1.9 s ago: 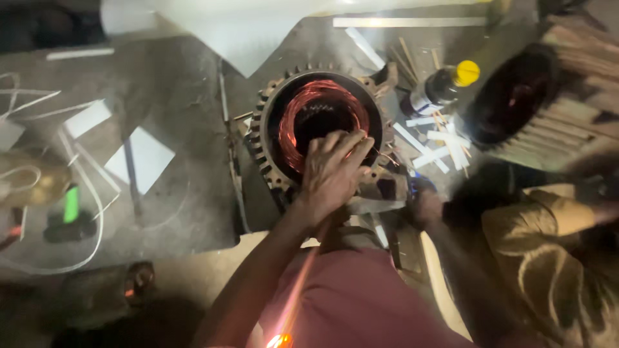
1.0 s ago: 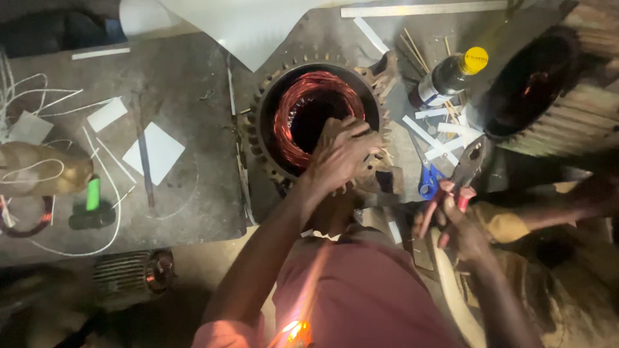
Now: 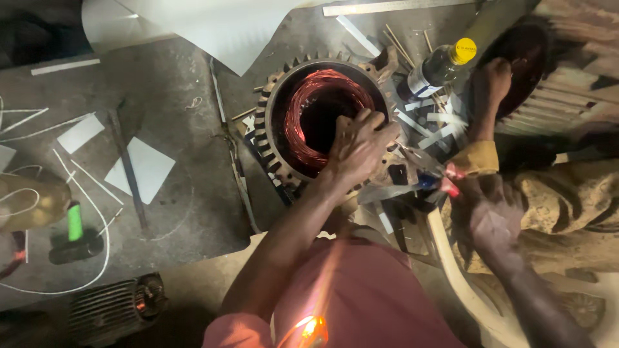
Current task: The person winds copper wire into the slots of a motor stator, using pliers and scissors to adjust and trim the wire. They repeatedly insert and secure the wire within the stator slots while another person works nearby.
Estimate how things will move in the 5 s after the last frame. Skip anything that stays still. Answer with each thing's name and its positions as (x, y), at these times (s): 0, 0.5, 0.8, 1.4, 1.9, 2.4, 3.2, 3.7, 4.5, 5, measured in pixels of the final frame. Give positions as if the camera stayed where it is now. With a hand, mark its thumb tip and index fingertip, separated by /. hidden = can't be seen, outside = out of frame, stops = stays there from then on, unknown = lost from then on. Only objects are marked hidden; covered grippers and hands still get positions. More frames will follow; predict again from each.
red-handled pliers: (440, 174) (451, 168) (444, 166) (431, 194) (435, 180) (442, 201) (422, 202) (432, 191) (423, 204) (425, 188)
left hand: (378, 142)/(392, 132) (378, 144)/(392, 123) (384, 139)/(395, 120) (387, 149)/(400, 129) (385, 142)/(396, 127) (384, 136)/(398, 122) (381, 143)/(398, 129) (384, 142)/(396, 127) (382, 146)/(395, 131) (382, 147)/(391, 131)
right hand: (463, 194)/(466, 175) (469, 188)/(483, 169) (475, 177)/(489, 167) (447, 215)/(430, 195) (438, 207)/(447, 181) (441, 219)/(439, 203) (429, 216)/(411, 203) (433, 221)/(439, 195) (431, 225)/(413, 214) (418, 233)/(434, 197)

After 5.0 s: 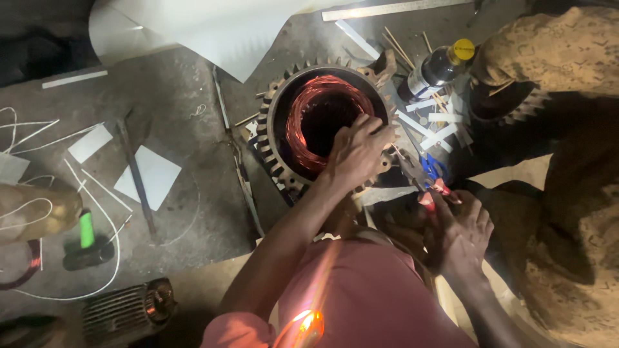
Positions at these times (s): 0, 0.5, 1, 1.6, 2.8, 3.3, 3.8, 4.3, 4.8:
red-handled pliers: (427, 188) (421, 198) (428, 193) (429, 207) (438, 200) (424, 187) (417, 194) (426, 192) (430, 195)
left hand: (382, 149)/(391, 132) (382, 154)/(389, 132) (386, 167)/(394, 137) (385, 155)/(392, 133) (393, 165)/(393, 136) (386, 159)/(389, 136) (388, 166)/(391, 138) (375, 147)/(383, 142) (390, 153)/(386, 139)
right hand: (421, 233)/(436, 197) (436, 219)/(418, 209) (423, 223)/(434, 196) (441, 229)/(425, 216) (438, 227)/(429, 219) (423, 214)/(433, 188) (429, 217)/(422, 216) (423, 223)/(435, 197) (424, 221)/(415, 211)

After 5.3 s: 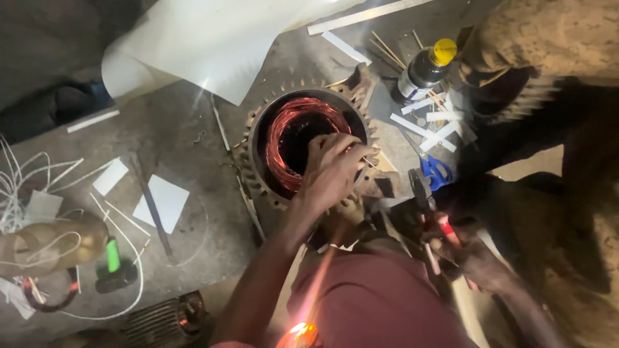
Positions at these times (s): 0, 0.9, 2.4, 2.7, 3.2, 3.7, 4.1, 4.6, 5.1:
red-handled pliers: (432, 217) (403, 199) (395, 185) (397, 184) (447, 214) (439, 232) (414, 209) (403, 174) hidden
left hand: (358, 166)/(369, 151) (355, 158)/(358, 153) (352, 159)/(350, 157) (354, 158)/(353, 157) (352, 161)/(356, 150) (324, 118)/(333, 110) (329, 114)/(339, 105) (316, 126)/(350, 91) (326, 103)/(310, 77)
right hand: (433, 243)/(428, 243) (386, 229)/(401, 203) (377, 207)/(399, 188) (385, 200)/(407, 189) (441, 219)/(430, 218) (427, 249)/(421, 244) (411, 220)/(417, 205) (409, 196)/(414, 181) (359, 113)/(381, 86)

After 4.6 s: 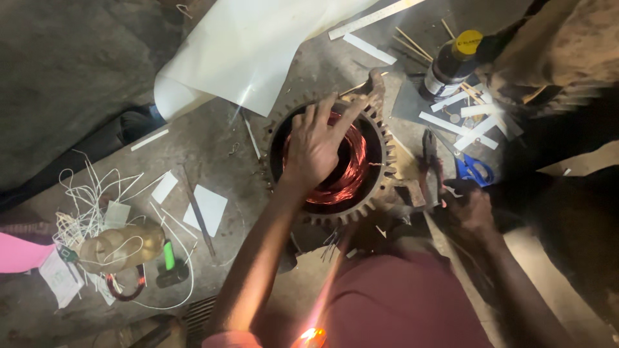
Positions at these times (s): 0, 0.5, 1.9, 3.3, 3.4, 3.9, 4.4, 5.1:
left hand: (327, 135)/(356, 98) (338, 111)/(321, 86) (370, 170)/(362, 158) (315, 154)/(321, 139) (312, 154)/(319, 138) stops
right hand: (439, 198)/(444, 183) (375, 116)/(397, 86) (425, 185)/(443, 155) (434, 152)/(428, 143) (407, 142)/(404, 137) (380, 146)/(393, 143) (355, 104)/(330, 129) (358, 109)/(363, 127)

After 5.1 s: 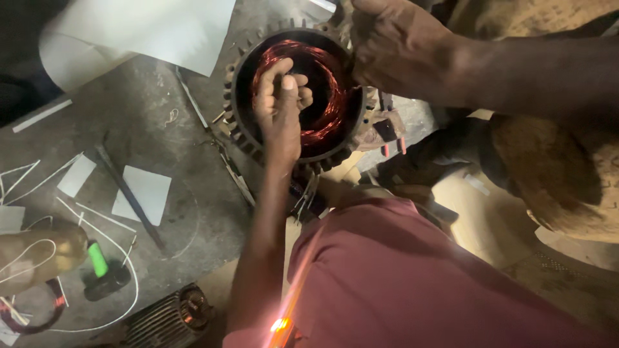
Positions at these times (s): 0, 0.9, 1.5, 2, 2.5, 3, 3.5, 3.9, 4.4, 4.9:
red-handled pliers: (389, 118) (389, 118) (389, 118) (389, 118) (389, 118) (389, 118) (389, 115) (397, 129) (452, 73) (456, 80)
blue-handled scissors: hidden hidden hidden (510, 66) (477, 188) (407, 150) (426, 106) stops
left hand: (288, 80)/(290, 62) (287, 82)/(287, 63) (286, 80)/(285, 63) (291, 82)/(290, 65) (292, 86)/(291, 71) (307, 89)/(304, 75) (358, 88)/(354, 79) (355, 87)/(350, 77) (353, 91)/(362, 88) (357, 89)/(362, 89)
right hand: outside/(362, 20) (356, 11)/(365, 40) (373, 59)/(363, 41) (536, 117)/(558, 79) (468, 222)/(502, 197) (405, 149)/(416, 143) (379, 142)/(390, 110) (389, 137)/(391, 118) (494, 87)/(475, 56) (492, 95)/(484, 60)

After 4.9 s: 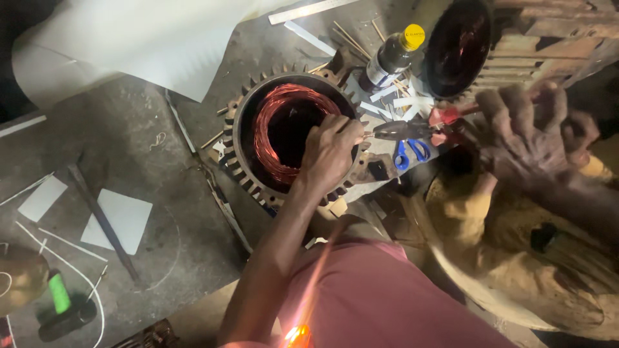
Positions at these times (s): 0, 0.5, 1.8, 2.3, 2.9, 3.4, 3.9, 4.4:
red-handled pliers: (435, 128) (432, 134) (435, 141) (431, 139) (426, 167) (415, 153) (410, 171) (418, 168)
left hand: (352, 135)/(357, 135) (358, 151)/(359, 132) (359, 141)/(359, 136) (359, 137)/(360, 134) (369, 161)/(366, 132) (363, 149)/(357, 139) (371, 167)/(363, 137) (350, 147)/(355, 140)
right hand: (468, 145)/(461, 115) (481, 155)/(460, 128) (480, 161)/(454, 133) (479, 149)/(445, 130) (456, 175)/(439, 165) (437, 173)/(426, 152) (429, 190)/(424, 194) (437, 190)/(425, 168)

